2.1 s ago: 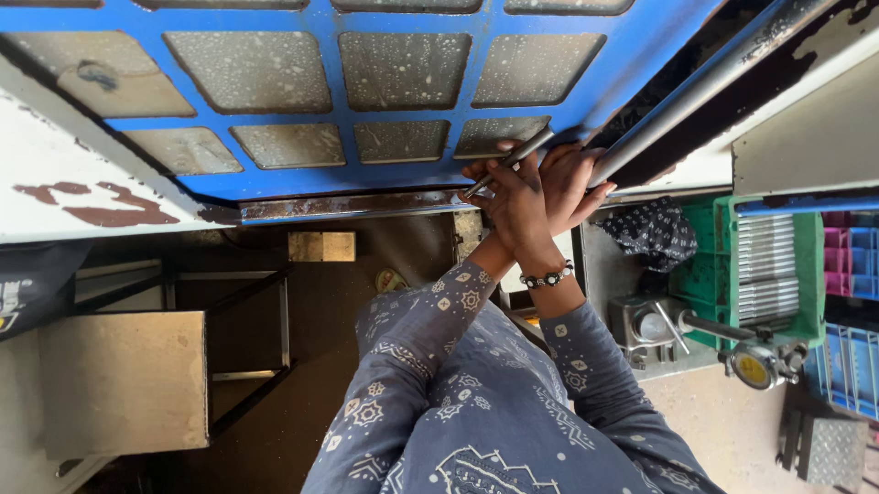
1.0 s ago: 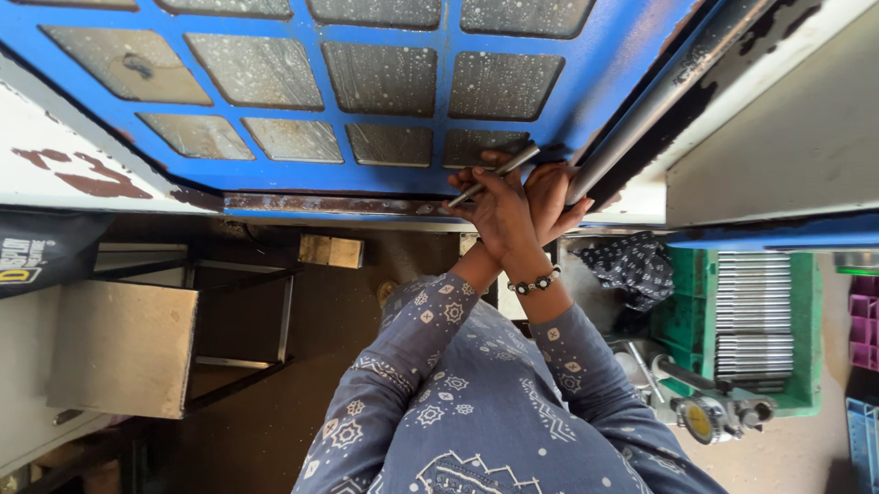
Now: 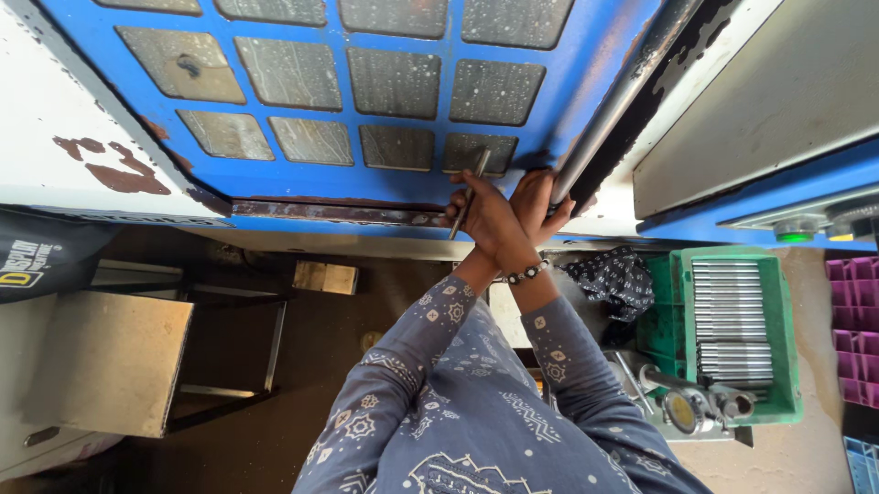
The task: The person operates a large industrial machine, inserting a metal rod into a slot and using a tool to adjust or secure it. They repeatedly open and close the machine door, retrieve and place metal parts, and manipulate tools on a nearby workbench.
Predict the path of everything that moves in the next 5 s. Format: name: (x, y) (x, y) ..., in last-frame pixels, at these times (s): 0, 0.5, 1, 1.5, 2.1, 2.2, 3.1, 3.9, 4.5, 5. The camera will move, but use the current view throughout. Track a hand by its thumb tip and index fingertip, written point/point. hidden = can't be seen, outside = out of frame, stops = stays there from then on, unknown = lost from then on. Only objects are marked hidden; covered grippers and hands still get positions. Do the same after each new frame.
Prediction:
blue sliding machine door with windows: (371, 82) (374, 61) (373, 64) (367, 44) (303, 36) (281, 33) (206, 37) (187, 72) (185, 78) (184, 88)
steel rod: (470, 193) (467, 185) (452, 185) (437, 183) (381, 186) (378, 198) (437, 226) (338, 104) (367, 88) (322, 58)
steel rod: hidden hidden hidden hidden hidden hidden hidden (328, 56) (360, 56) (337, 101)
left hand: (569, 202)/(561, 185) (557, 207)/(550, 187) (545, 206)/(537, 179) (540, 206)/(534, 182) (497, 198)/(483, 189) (480, 194)/(465, 187) (336, 147)/(326, 165) (258, 146)/(247, 156) (247, 144)/(238, 156) (251, 152)/(241, 162)
right hand: (469, 172)/(457, 182) (457, 170)/(457, 168) (446, 164)/(446, 166) (451, 144)/(423, 168) (395, 162)/(370, 180) (411, 165)/(375, 189) (429, 172)/(414, 185) (349, 52)/(347, 59) (408, 42)/(373, 58) (339, 30)/(337, 59)

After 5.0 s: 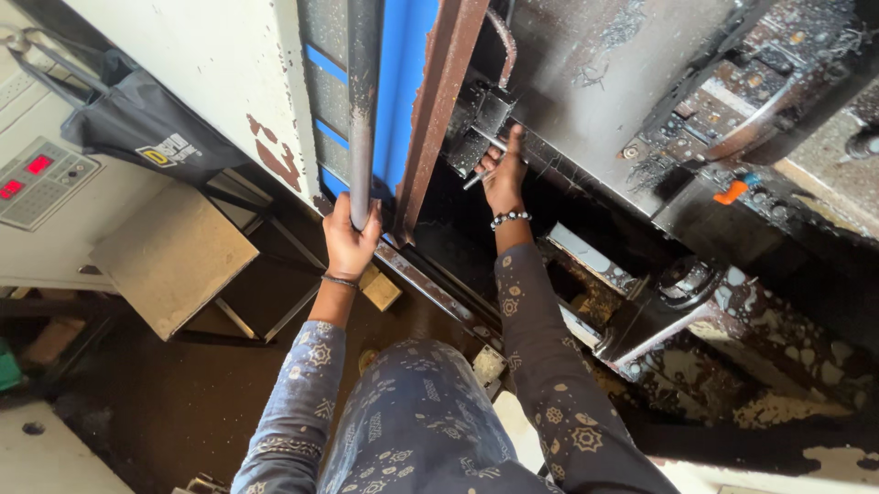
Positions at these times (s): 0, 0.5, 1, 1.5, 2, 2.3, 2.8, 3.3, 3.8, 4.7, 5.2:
blue sliding machine door with windows: (364, 110) (364, 104) (368, 101) (366, 105) (388, 107) (428, 137) (524, 238) (524, 238) hidden hidden hidden
steel rod: (478, 178) (487, 172) (480, 181) (523, 232) outside outside (552, 492) hidden hidden hidden hidden
left hand: (378, 202)/(364, 206) (372, 202)/(364, 204) (374, 205)/(365, 205) (377, 192)/(370, 193) (431, 203)/(420, 184) (517, 283)/(512, 262) (358, 440)/(356, 420) outside/(195, 493) outside outside outside
right hand: (521, 127)/(502, 145) (460, 167)/(529, 153) (454, 167)/(527, 160) (510, 229)/(530, 218) outside outside (569, 478)/(588, 485) (414, 437)/(419, 417) outside outside outside

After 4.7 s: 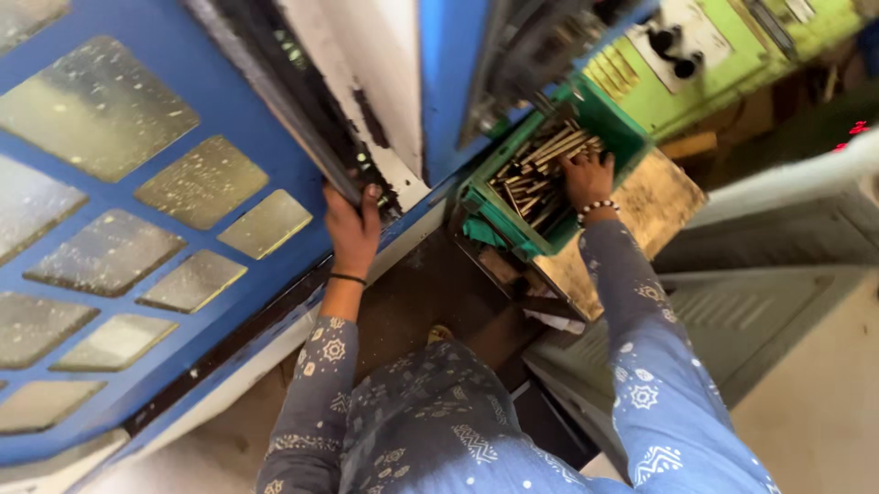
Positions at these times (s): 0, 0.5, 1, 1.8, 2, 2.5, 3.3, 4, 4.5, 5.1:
blue sliding machine door with windows: (144, 206) (136, 232) (90, 259) outside (0, 388) outside (8, 391) outside outside outside
steel rod: hidden hidden (502, 366) (226, 338) (196, 293) (127, 282) (120, 233) (79, 241) (39, 250) (43, 251)
steel rod: hidden hidden hidden (25, 260) (25, 260) (34, 256) (44, 242) (83, 271) (24, 267) (22, 266)
left hand: (371, 185)/(348, 170) (380, 187)/(356, 175) (375, 182)/(351, 162) (111, 387)/(100, 390) (91, 405)/(86, 409) (92, 411)/(82, 417) (87, 411)/(78, 419) (88, 412)/(77, 419) (98, 419)/(81, 427) (101, 418)/(81, 428)
right hand: (570, 168)/(561, 155) (569, 163)/(569, 156) (490, 332)/(482, 329) (254, 323)/(256, 314) (184, 270)/(198, 271) (97, 241)/(95, 244) (114, 199)/(115, 217) (60, 231)/(89, 243) (84, 287)/(93, 228) (79, 286)/(92, 226)

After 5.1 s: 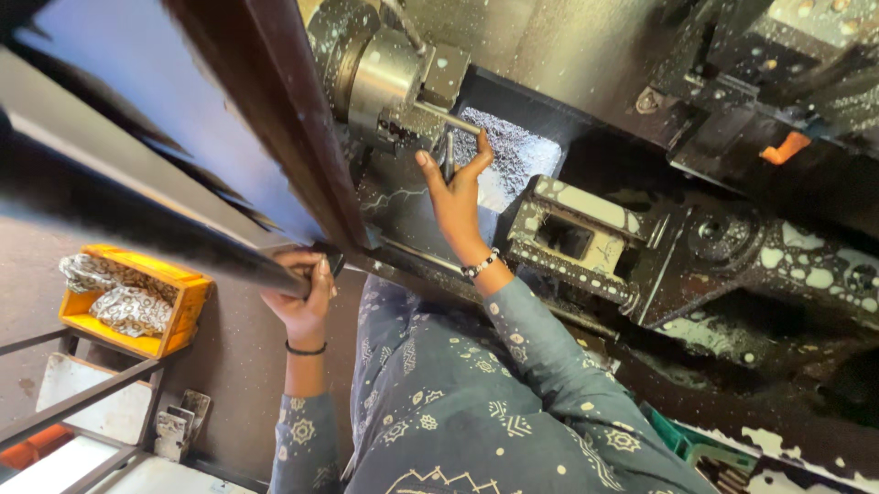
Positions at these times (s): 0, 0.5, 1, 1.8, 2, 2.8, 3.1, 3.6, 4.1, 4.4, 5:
blue sliding machine door with windows: (165, 130) (244, 56) (285, 82) (330, 109) (340, 138) (571, 90) (571, 90) (571, 90) hidden hidden hidden
steel rod: (449, 155) (576, 363) outside outside outside outside outside outside (61, 407) outside outside
left hand: (323, 263)/(310, 258) (327, 245)/(317, 242) (308, 208)/(291, 196) (421, 249)/(377, 221) (511, 301)/(461, 268) (449, 479)/(443, 457) outside outside outside outside outside
right hand: (421, 154)/(484, 129) (571, 325)/(556, 318) outside outside outside outside outside outside (117, 362)/(142, 345) outside outside

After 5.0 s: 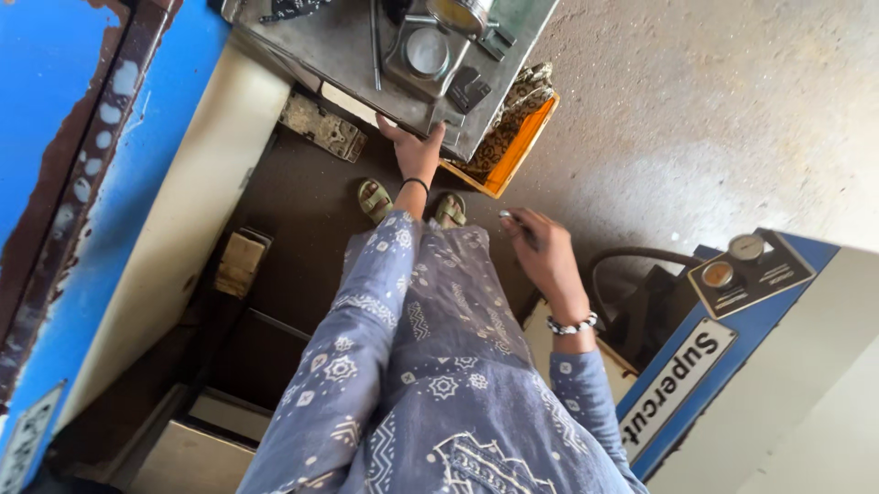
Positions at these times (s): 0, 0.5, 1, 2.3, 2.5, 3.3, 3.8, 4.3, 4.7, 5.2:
steel rod: (521, 231) (487, 176) (482, 187) (475, 185) (476, 187) (479, 192) (484, 185) (521, 187) (359, 163) (267, 333)
small slotted metal snap gauge: (442, 123) (459, 163) (465, 166) (457, 164) (463, 169) (464, 169) (471, 162) (441, 118) hidden hidden
left hand: (442, 112)/(365, 101) (444, 163)/(452, 156) (451, 159)/(464, 147) (437, 160)/(451, 150) (445, 164)/(460, 153) (448, 161)/(464, 151) (455, 156)/(467, 150) (457, 133)/(417, 100) (353, 137)/(359, 137) (251, 322)/(252, 318)
right hand: (504, 221)/(508, 211) (476, 172)/(477, 177) (480, 180)/(474, 184) (475, 182)/(473, 186) (468, 183)/(465, 180) (473, 187)/(465, 176) (470, 184)/(470, 181) (515, 169)/(511, 157) (394, 120)/(397, 96) (379, 48)/outside

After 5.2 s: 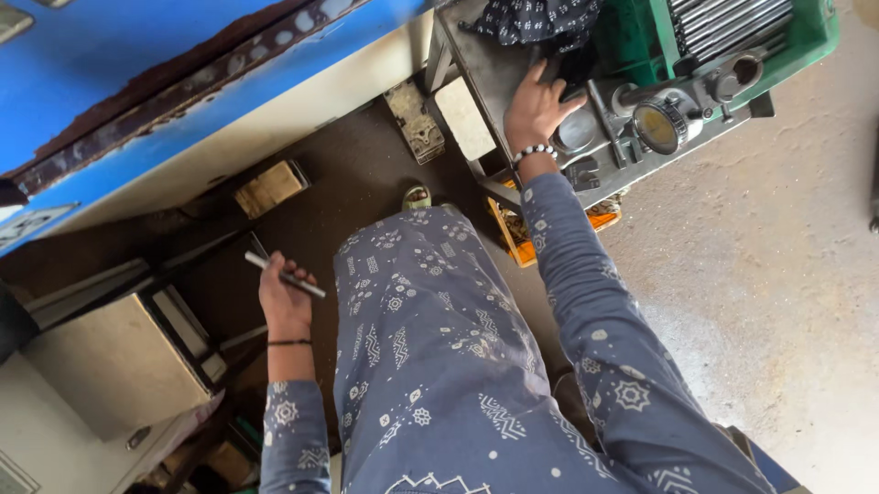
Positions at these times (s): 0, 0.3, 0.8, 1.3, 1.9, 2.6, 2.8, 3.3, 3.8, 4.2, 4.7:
steel rod: hidden hidden hidden hidden (603, 141) (614, 127) stops
steel rod: (284, 274) (301, 297) (229, 257) (216, 227) (218, 263) (230, 238) (226, 240) (234, 240) (238, 239) (238, 243) (243, 245)
left hand: (277, 258)/(279, 254) (294, 283)/(294, 278) (222, 235)/(226, 239) (209, 205)/(216, 214) (208, 244)/(213, 249) (223, 221)/(227, 217) (218, 224)/(224, 220) (225, 222)/(231, 218) (231, 223)/(237, 219) (230, 225)/(235, 222) (235, 229)/(241, 224)
right hand: (526, 101)/(546, 61) (511, 106)/(520, 108) (520, 301)/(518, 296) (504, 259)/(512, 246) (586, 142)/(595, 128) (586, 131)/(608, 116) (589, 128)/(615, 109) (588, 125)/(615, 107) (584, 130)/(605, 120) (586, 127)/(620, 112) (585, 125)/(623, 108)

